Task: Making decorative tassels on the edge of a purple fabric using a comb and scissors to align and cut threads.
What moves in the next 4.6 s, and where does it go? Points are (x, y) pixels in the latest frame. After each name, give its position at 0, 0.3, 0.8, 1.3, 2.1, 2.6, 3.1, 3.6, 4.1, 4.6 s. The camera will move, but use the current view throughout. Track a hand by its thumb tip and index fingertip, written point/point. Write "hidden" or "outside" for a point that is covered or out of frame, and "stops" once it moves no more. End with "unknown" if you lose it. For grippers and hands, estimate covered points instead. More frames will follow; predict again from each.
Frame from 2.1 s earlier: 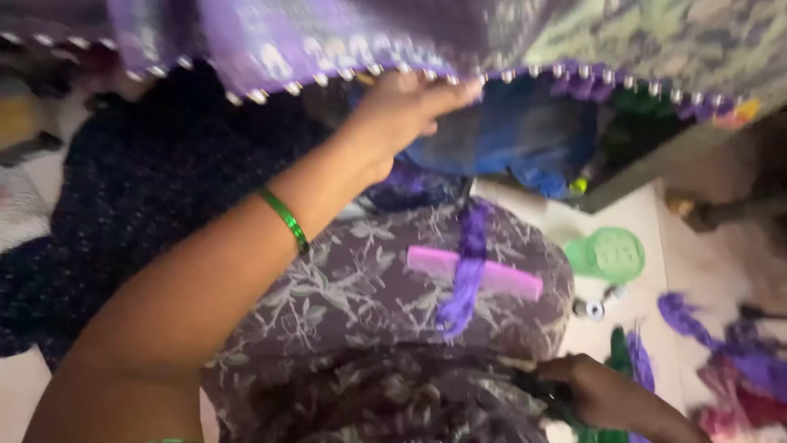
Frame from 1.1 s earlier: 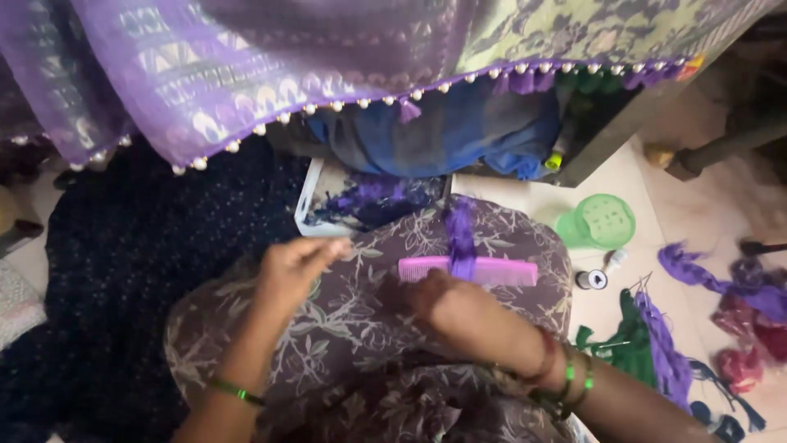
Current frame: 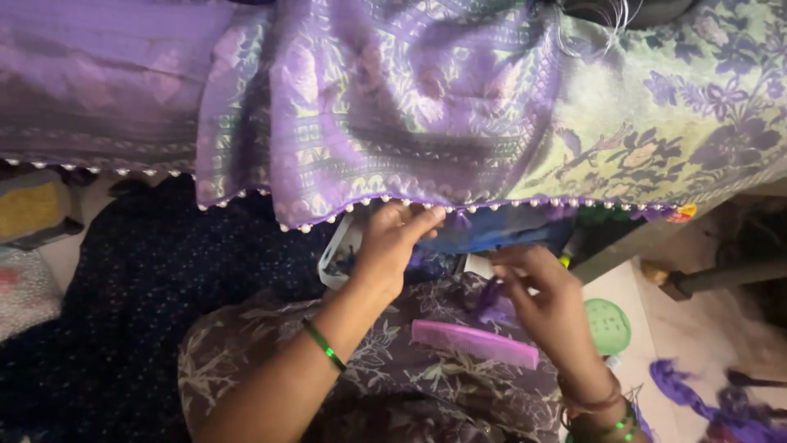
purple thread bundle: (494, 295) (480, 287) (454, 272) (422, 253) (439, 237) (547, 139) (520, 274) (420, 286) (418, 249) (440, 244)
purple fabric with beaded edge: (412, 111) (412, 120) (412, 119) (411, 117) (409, 98) (411, 101) (407, 107) (413, 110) (413, 93) (404, 134)
left hand: (437, 215)/(438, 211) (435, 238)/(431, 232) (441, 245)/(435, 241) (445, 250)/(432, 236) (435, 209)/(458, 213) (437, 210)/(455, 214) (441, 238)/(440, 230) (430, 239)/(447, 242) (421, 232)/(426, 227) (448, 226)/(439, 243)
right hand: (502, 269)/(502, 257) (466, 249)/(465, 237) (481, 256)/(476, 239) (451, 246)/(454, 231) (512, 145)/(517, 133) outside/(716, 27) unknown

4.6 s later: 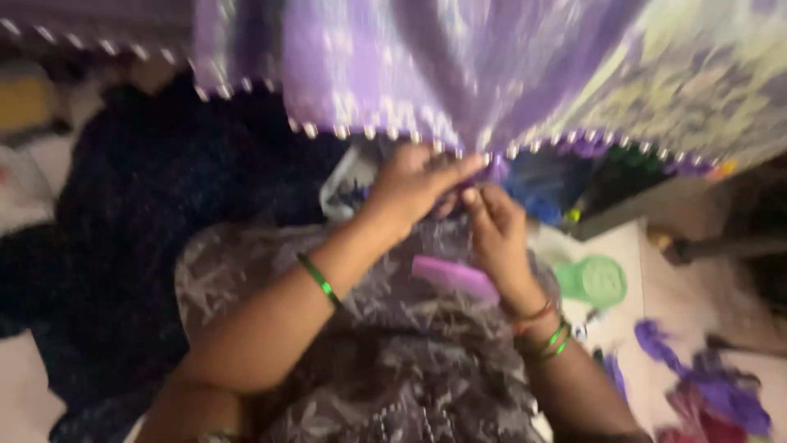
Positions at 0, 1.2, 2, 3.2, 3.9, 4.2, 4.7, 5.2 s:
pink comb: (459, 277) (552, 269) (563, 229) (514, 274) (430, 272) stops
purple thread bundle: (465, 185) (443, 188) (457, 177) (445, 196) (430, 232) (460, 195) (435, 207) (454, 206)
purple fabric with beaded edge: (443, 55) (456, 7) outside outside (457, 26) (451, 24) (465, 27) (454, 29)
left hand: (474, 167)/(460, 187) (468, 150)/(479, 166) (471, 152)/(476, 164) (465, 156)/(471, 170) (445, 203)/(441, 196) (460, 174)/(465, 180) (454, 203)/(442, 188) (464, 181)/(465, 193)
right hand: (470, 191)/(455, 203) (571, 298)/(564, 274) (519, 231)/(497, 201) (484, 288)/(481, 274) (471, 170)/(463, 179) (454, 202)/(451, 200) (474, 177)/(459, 182) (457, 211)/(440, 217)

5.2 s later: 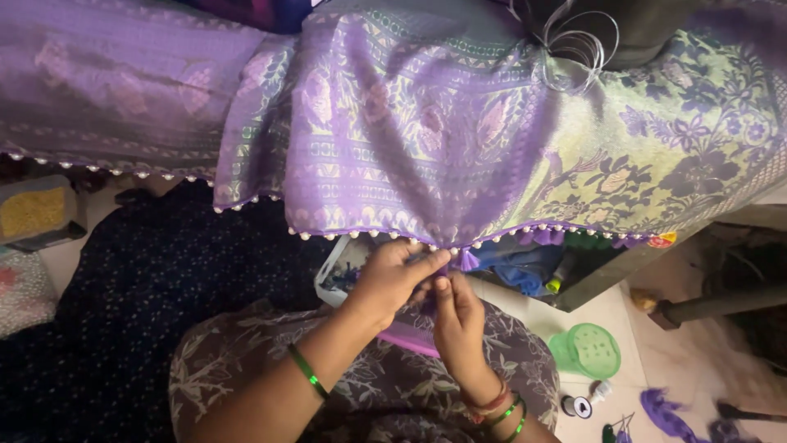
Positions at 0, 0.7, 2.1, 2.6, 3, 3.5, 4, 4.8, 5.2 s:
purple thread bundle: (438, 276) (430, 283) (439, 279) (427, 283) (420, 271) (410, 287) (410, 254) (420, 269) (424, 276)
purple fabric with beaded edge: (424, 133) (429, 129) (409, 139) (407, 137) (404, 129) (407, 127) (399, 125) (400, 126) (406, 128)
short silver thread: hidden hidden (424, 395) (445, 277) (441, 294) (439, 275) (419, 274) (413, 257) (410, 248)
left hand: (443, 254)/(445, 265) (436, 260)/(420, 242) (446, 248)/(439, 245) (438, 245)/(441, 249) (431, 236)/(434, 240) (429, 244)/(437, 244) (415, 229)/(423, 231) (417, 235)/(422, 238) (428, 251)/(440, 248)
right hand: (441, 281)/(427, 286) (455, 253)/(443, 255) unknown

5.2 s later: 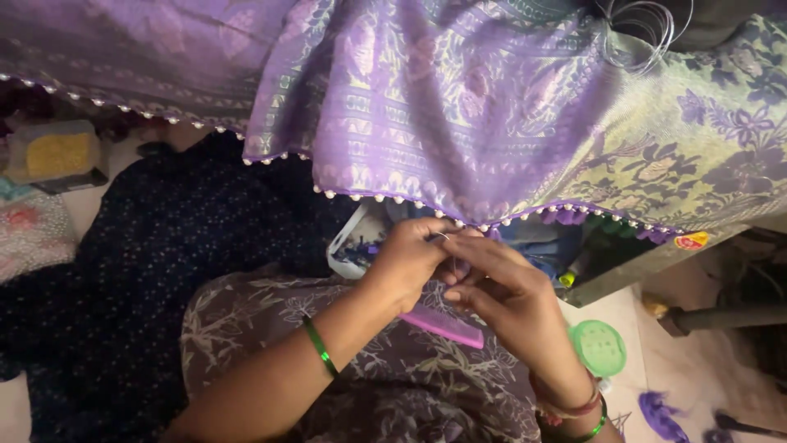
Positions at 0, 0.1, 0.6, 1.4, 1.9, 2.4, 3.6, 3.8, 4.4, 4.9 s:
purple thread bundle: (457, 266) (458, 267) (465, 253) (437, 269) (439, 256) (440, 244) (448, 263) (449, 267) (453, 264) (457, 262)
purple fabric with beaded edge: (455, 111) (456, 110) (460, 116) (463, 110) (468, 95) (463, 100) (479, 102) (478, 99) (475, 98) (483, 105)
short silver thread: (443, 236) (451, 260) (461, 280) (482, 238) hidden hidden hidden hidden hidden hidden
left hand: (465, 240)/(476, 239) (461, 240)/(476, 238) (470, 231)/(479, 234) (476, 250)/(468, 252) (457, 235)/(463, 230) (453, 238)/(453, 233) (450, 240)/(449, 230) (455, 241)/(459, 234) (452, 241)/(448, 232) (466, 240)/(467, 234)
right hand: (457, 291)/(450, 246) (455, 292)/(448, 247) (477, 317)/(500, 280) (511, 244)/(488, 224) (456, 221)/(445, 209) (461, 209)/(453, 190) (453, 217)/(448, 204) (466, 245)/(461, 219) (462, 225)/(451, 213) (487, 234)/(486, 226)

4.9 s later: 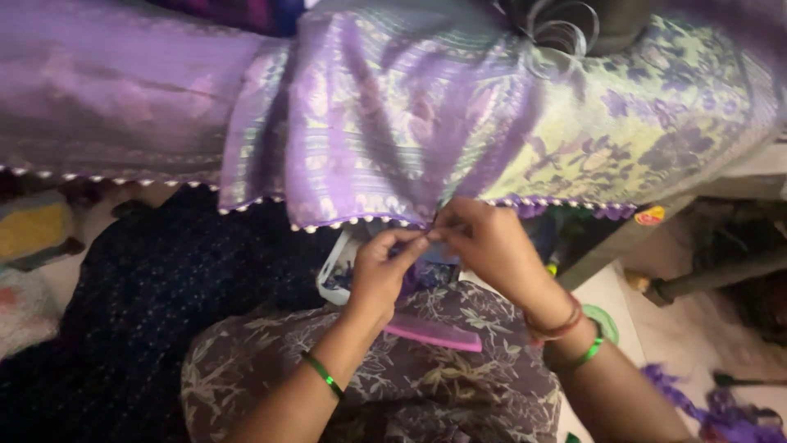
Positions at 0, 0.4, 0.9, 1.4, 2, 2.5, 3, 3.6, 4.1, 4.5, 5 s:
purple thread bundle: (418, 265) (418, 251) (426, 257) (426, 257) (426, 259) (428, 258) (418, 257) (438, 259) (442, 255) (416, 274) (416, 274)
left hand: (423, 242)/(424, 237) (426, 252)/(414, 244) (416, 239)/(411, 232) (429, 251)/(424, 247) (428, 255)/(426, 248) (424, 252)/(425, 246) (426, 249)/(423, 244) (437, 264)/(433, 257) (420, 242)/(434, 224) (413, 240)/(405, 240) (420, 250)/(422, 247)
right hand: (438, 234)/(436, 226) (436, 236)/(432, 235) (434, 236)/(434, 237) (439, 238)/(445, 233) (469, 271)/(457, 259) (447, 248)/(440, 230) (441, 246)/(434, 232) (451, 234)/(455, 226) (450, 251)/(452, 247) (453, 253)/(432, 242) (438, 267)/(434, 254)

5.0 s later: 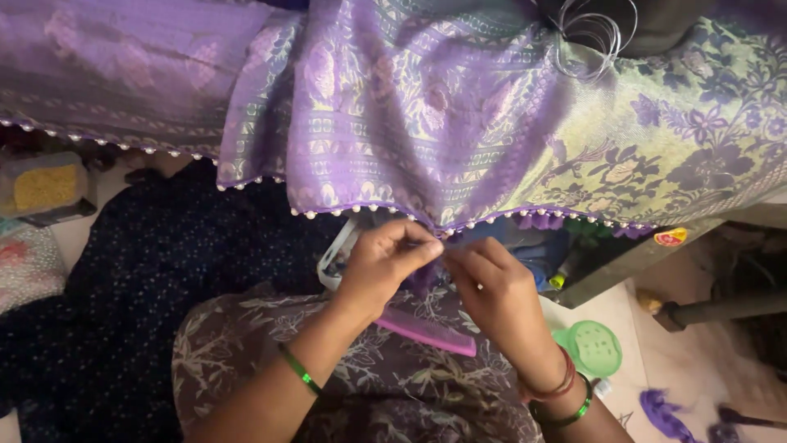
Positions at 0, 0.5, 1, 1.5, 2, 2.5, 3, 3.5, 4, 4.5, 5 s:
short silver thread: (443, 241) hidden hidden hidden (445, 247) (453, 250) (434, 247) (425, 241) (437, 242) (440, 236) (431, 240)
left hand: (435, 248)/(437, 245) (431, 246)/(429, 239) (421, 240)/(417, 237) (431, 243)/(423, 236) (441, 251)/(436, 243) (441, 255)/(433, 249) (409, 230)/(411, 233) (432, 254)/(430, 239) (437, 251)/(428, 242) (428, 246)/(428, 237) (429, 255)/(428, 247)
right hand: (453, 268)/(450, 254) (443, 237)/(443, 228) (437, 242)/(436, 230) (446, 239)/(444, 226) (455, 256)/(458, 242) (466, 256)/(467, 251) (453, 250)/(461, 255) (458, 244)/(463, 241) (456, 240)/(460, 238) (464, 250)/(465, 252) (439, 273)/(440, 266)

